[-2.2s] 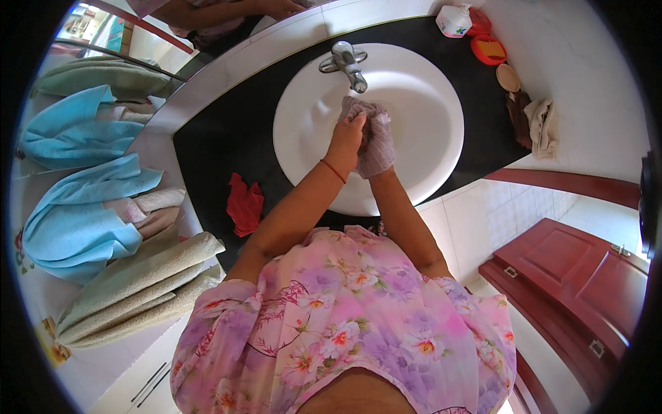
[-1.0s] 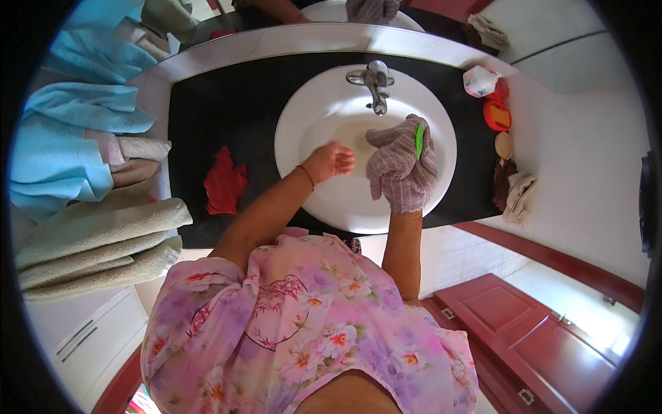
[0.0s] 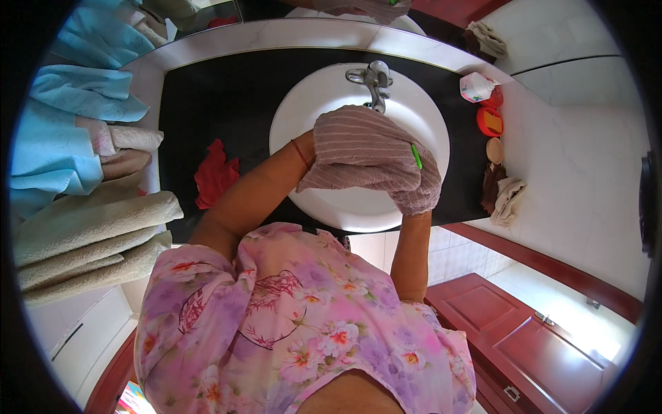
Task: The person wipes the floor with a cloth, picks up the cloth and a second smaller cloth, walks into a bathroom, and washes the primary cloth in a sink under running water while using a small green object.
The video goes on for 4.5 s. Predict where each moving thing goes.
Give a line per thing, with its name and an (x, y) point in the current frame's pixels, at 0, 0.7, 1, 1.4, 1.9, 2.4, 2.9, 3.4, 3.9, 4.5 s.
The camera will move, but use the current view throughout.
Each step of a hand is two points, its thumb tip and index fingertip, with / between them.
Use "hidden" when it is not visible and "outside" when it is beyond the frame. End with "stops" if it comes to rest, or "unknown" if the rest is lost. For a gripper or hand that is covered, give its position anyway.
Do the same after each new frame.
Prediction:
mauve striped cloth: (372, 153) (377, 149) (362, 152) (378, 146) (380, 153) (373, 160) (369, 162) (375, 166) (378, 164) (366, 167)
small green soap bar: (417, 156) (393, 152) hidden hidden hidden hidden hidden hidden (365, 137) (344, 144)
left hand: (367, 142)/(374, 134) (374, 147)/(385, 133) (374, 118)/(380, 117) (371, 121)/(387, 126) (367, 131)/(378, 131) (372, 130)/(375, 137) (370, 133)/(377, 136) (366, 131)/(375, 134) (361, 126)/(376, 125) (343, 135)/(346, 133)
right hand: (387, 168)/(405, 146) (380, 151)/(388, 130) (355, 140)/(371, 121) (386, 123)/(374, 116) (377, 129)/(379, 123) (385, 132)/(377, 123) (391, 133)/(373, 126) (373, 140)/(373, 126) (361, 158)/(374, 139) (381, 184)/(386, 166)

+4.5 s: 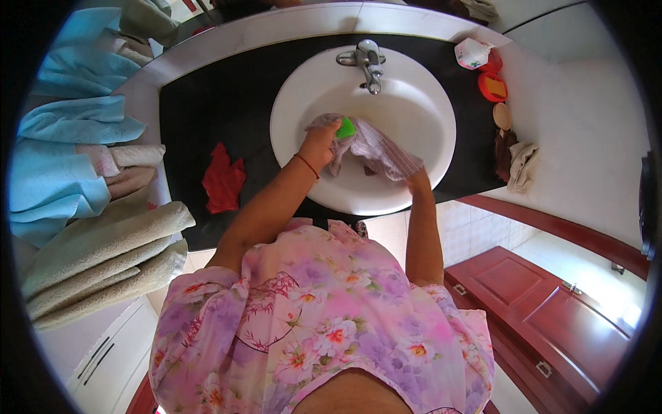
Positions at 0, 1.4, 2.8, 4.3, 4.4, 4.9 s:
mauve striped cloth: (370, 148) (325, 130) (376, 145) (356, 142) (354, 142) (363, 137)
small green soap bar: (344, 128) hidden hidden (374, 155) (381, 151) (364, 142)
left hand: (341, 120)/(344, 117) (303, 107)/(312, 106) (345, 121)/(366, 126) (339, 121)/(359, 127) (335, 120)/(354, 126) (328, 132)/(345, 140)
right hand: (389, 163)/(391, 144) (355, 127)/(357, 127) (346, 134)/(350, 119) (379, 142)/(375, 137) (372, 144)/(370, 140) (349, 141)/(348, 136)

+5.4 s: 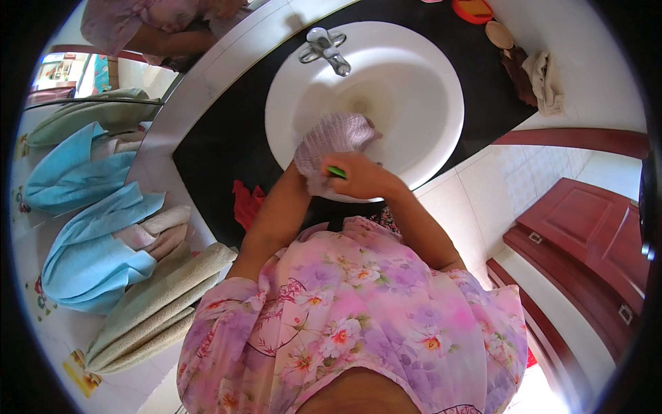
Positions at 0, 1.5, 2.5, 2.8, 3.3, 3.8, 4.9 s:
mauve striped cloth: (331, 143) (340, 138) (345, 137) (350, 147) (359, 142) (360, 142) (389, 116)
small green soap bar: (337, 172) hidden hidden (431, 85) (469, 14) (477, 8) (477, 8)
left hand: (362, 143)/(363, 135) (370, 129)/(366, 115) (376, 133)/(373, 126) (378, 143)/(378, 136) (385, 132)/(387, 126) (382, 126)/(384, 123) (372, 158)/(381, 153)
right hand: (336, 185)/(331, 173) (361, 119)/(358, 101) (377, 103)/(374, 110) (438, 70)/(430, 77) (469, 20)/(470, 18) (465, 32)/(459, 25) (417, 84)/(406, 84)

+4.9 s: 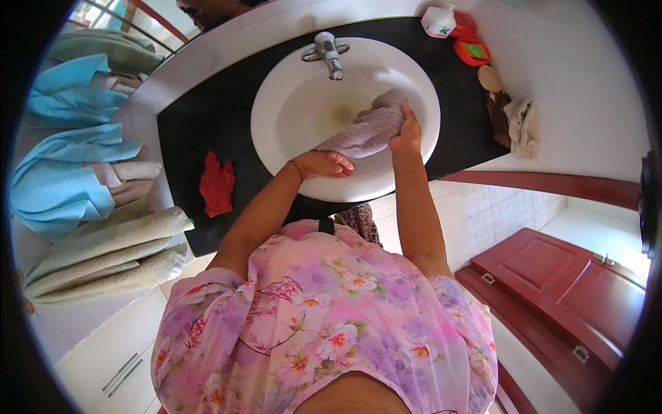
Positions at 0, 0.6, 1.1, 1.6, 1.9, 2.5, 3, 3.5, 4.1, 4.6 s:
mauve striped cloth: (370, 128) (347, 123) (336, 106) (330, 121) (334, 133) (337, 114) (346, 148) (326, 137) (329, 138) (320, 125)
left hand: (345, 162)/(354, 161) (353, 122)/(368, 129) (326, 108)/(339, 103) (326, 112)/(335, 112) (331, 119)/(338, 117) (328, 109)/(333, 88) (352, 135)/(361, 107) (322, 119)/(336, 125) (350, 120)/(363, 118) (333, 115)/(340, 111)
right hand: (404, 105)/(394, 103) (329, 126)/(339, 127) (327, 113)/(340, 105) (321, 120)/(331, 115) (339, 115)/(347, 114) (344, 154)/(352, 150) (351, 124)/(350, 116) (330, 121)/(328, 120) (337, 113)/(342, 118) (309, 116)/(324, 113)

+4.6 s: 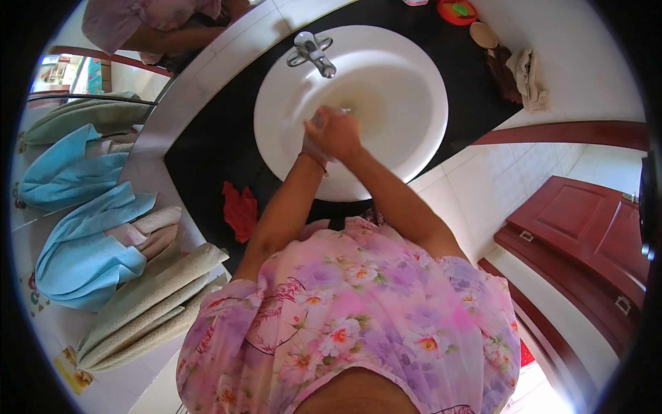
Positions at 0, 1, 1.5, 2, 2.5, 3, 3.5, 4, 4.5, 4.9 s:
mauve striped cloth: (322, 128) (351, 116) (344, 122) (322, 114) (339, 124) (346, 132) (340, 122) (326, 128) (332, 121) (344, 132)
left hand: (332, 115)/(338, 107) (344, 139)/(341, 117) (327, 127)/(320, 118) (314, 113)/(333, 114) (334, 105)/(351, 102) (334, 117)/(342, 112) (313, 127)/(310, 126) (310, 113)/(331, 117) (333, 111)/(342, 108) (331, 116)/(337, 114)
right hand: (307, 124)/(321, 116) (351, 120)/(353, 101) (351, 110)/(359, 92) (313, 124)/(317, 115) (337, 100)/(347, 95) (343, 105)/(356, 103) (362, 101)/(380, 83) (309, 138)/(315, 123) (329, 115)/(335, 104) (350, 110)/(358, 101)

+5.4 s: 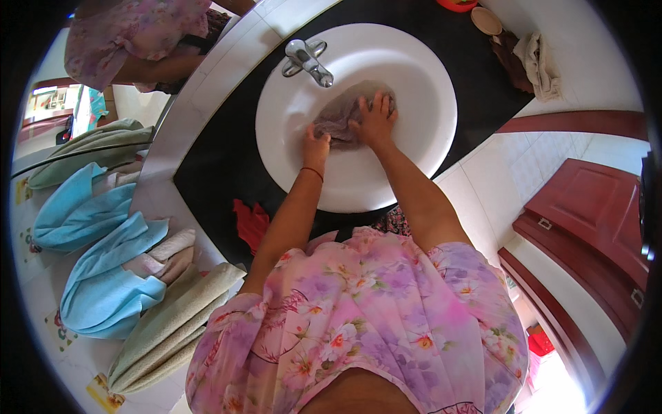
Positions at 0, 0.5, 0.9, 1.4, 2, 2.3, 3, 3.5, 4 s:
mauve striped cloth: (346, 116) (344, 123) (320, 131) (336, 123) (346, 131) (337, 133) (350, 129) (316, 134) (352, 118)
left hand: (331, 132)/(317, 125) (323, 128)/(329, 128) (317, 113)/(335, 106) (337, 113)/(339, 103) (321, 126)/(334, 128) (312, 131)/(326, 136) (326, 125)/(341, 125) (301, 129)/(322, 127) (313, 118)/(320, 117)
right hand: (358, 124)/(365, 101) (360, 106)/(381, 95) (304, 153)/(309, 144) (333, 104)/(335, 96) (379, 94)/(396, 85) (343, 122)/(349, 112) (364, 107)/(375, 99) (303, 160)/(306, 152) (377, 111)/(387, 99)

